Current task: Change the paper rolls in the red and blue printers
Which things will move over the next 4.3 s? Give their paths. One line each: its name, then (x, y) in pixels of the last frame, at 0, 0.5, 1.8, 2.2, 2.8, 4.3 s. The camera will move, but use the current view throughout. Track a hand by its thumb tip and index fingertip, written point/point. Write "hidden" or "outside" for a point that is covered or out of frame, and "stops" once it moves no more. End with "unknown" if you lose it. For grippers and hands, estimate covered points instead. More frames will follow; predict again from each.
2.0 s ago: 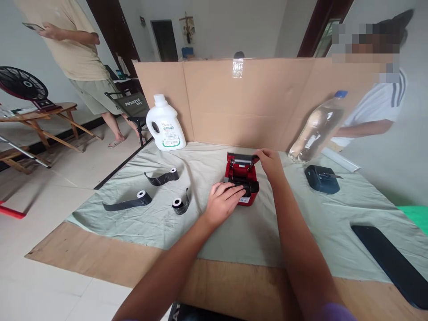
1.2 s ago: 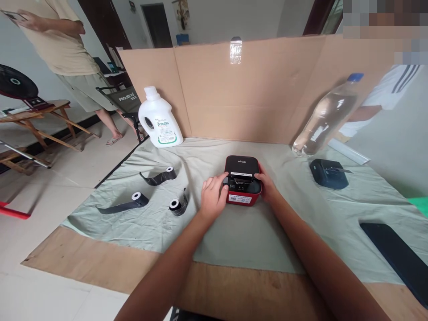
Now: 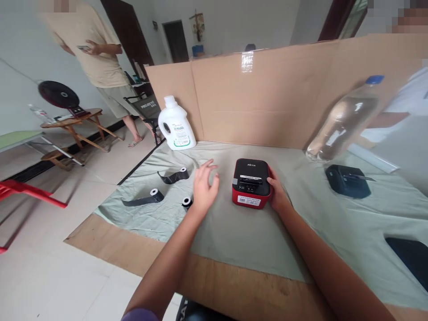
red and black printer: (251, 184) (250, 183) (250, 182) (184, 156) (177, 157) (176, 158)
black paper roll with white end: (183, 174) (183, 173) (178, 192) stops
left hand: (215, 174)/(217, 167) (182, 178)/(182, 166) (236, 173)/(238, 166) (173, 148)/(177, 145) (163, 148)/(167, 146) (268, 239)/(269, 217)
right hand: (266, 177)/(263, 164) (265, 177)/(264, 164) (251, 199)/(257, 173) (183, 166)/(185, 146) (187, 166)/(191, 156) unknown

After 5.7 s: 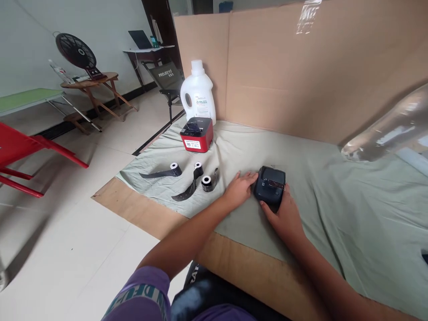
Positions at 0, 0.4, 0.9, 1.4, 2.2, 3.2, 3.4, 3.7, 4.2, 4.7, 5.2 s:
left hand: (248, 187)/(261, 176) (246, 187)/(262, 178) (245, 185)/(261, 178) (243, 184)/(260, 179) (244, 183)/(260, 179) (246, 186)/(263, 175) (247, 187)/(265, 174) (247, 184)/(264, 178) (253, 174)/(265, 162) (273, 171)/(278, 166) (271, 178)/(276, 175)

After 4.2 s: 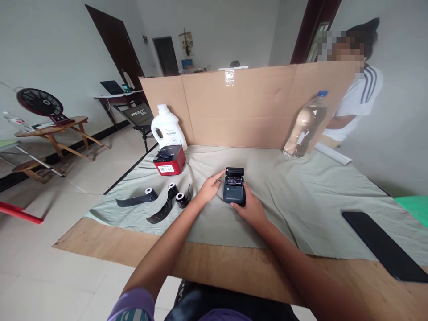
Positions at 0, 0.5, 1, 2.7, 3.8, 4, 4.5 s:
black paper roll with white end: (173, 191) (173, 191) (173, 191) (166, 181) (241, 159) (242, 159) (239, 161)
nearly empty black paper roll: (234, 181) (234, 181) (236, 180) (191, 208) (189, 208) (171, 214) (156, 207)
left hand: (219, 182)/(227, 171) (232, 176)/(236, 172) (233, 183)/(237, 180) (172, 177)/(171, 171) (187, 211)/(193, 205) (170, 215)/(174, 209) (159, 205)/(158, 199)

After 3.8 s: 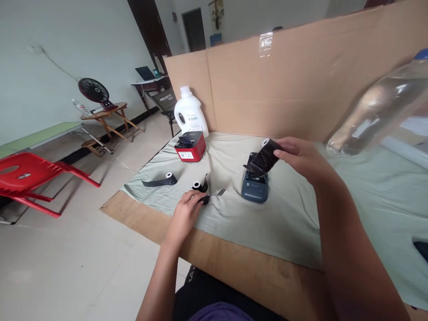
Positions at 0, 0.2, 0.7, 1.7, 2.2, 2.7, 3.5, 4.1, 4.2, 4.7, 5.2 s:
black paper roll with white end: (269, 152) (270, 152) (266, 154) (256, 177) (254, 176) (255, 176) hidden hidden hidden hidden hidden
nearly empty black paper roll: (204, 199) (186, 202) (174, 192) stops
left hand: (202, 201)/(209, 196) (185, 202)/(189, 197) (176, 190)/(177, 184) (256, 198)/(248, 177) (255, 199)/(252, 184) (254, 204)/(254, 205) (254, 208)/(255, 210) stops
right hand: (274, 151)/(271, 147) (274, 151)/(270, 149) (267, 154)/(265, 153) (259, 171)/(254, 171) (256, 170)/(257, 166) (260, 162)/(258, 159) (255, 179)/(249, 172) (253, 176)/(253, 169) (253, 176)/(254, 169) stops

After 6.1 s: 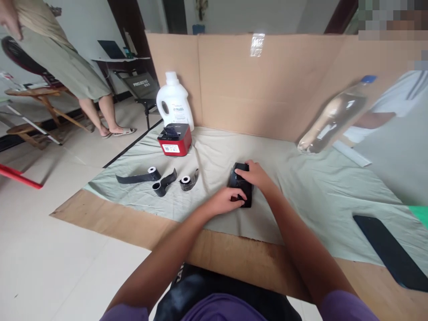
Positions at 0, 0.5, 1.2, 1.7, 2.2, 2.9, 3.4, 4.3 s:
red and black printer: (175, 140) (175, 140) (175, 140) (175, 140) (184, 140) (245, 164) (242, 167) (242, 167)
small dark blue printer: (241, 182) (249, 176) (323, 168) (327, 169) stops
left hand: (243, 203)/(246, 201) (243, 208)/(252, 202) (243, 208)/(251, 207) (163, 133)/(162, 132) (173, 137)/(177, 136) (227, 163)/(230, 156) (228, 165)/(230, 158) (228, 168)/(227, 158)
right hand: (236, 170)/(244, 165) (242, 177)/(252, 164) (316, 163)/(330, 156) (229, 149)/(234, 138) unknown

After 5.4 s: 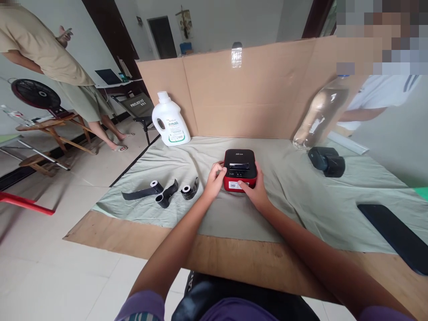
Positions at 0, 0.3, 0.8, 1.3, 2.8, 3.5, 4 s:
black paper roll with short tail: hidden hidden hidden (239, 169) (239, 162) (211, 147) (184, 160)
left hand: (225, 167)/(224, 174) (222, 162)/(226, 173) (222, 169)/(227, 170) (223, 168)/(226, 158) (225, 170)/(234, 169) (226, 170)/(227, 160) (224, 169)/(226, 158)
right hand: (240, 181)/(255, 162) (240, 182)/(255, 162) (240, 181)/(256, 161) (239, 182)/(256, 161) (230, 163)/(233, 163) (209, 146)/(208, 140) (184, 158)/(185, 155)

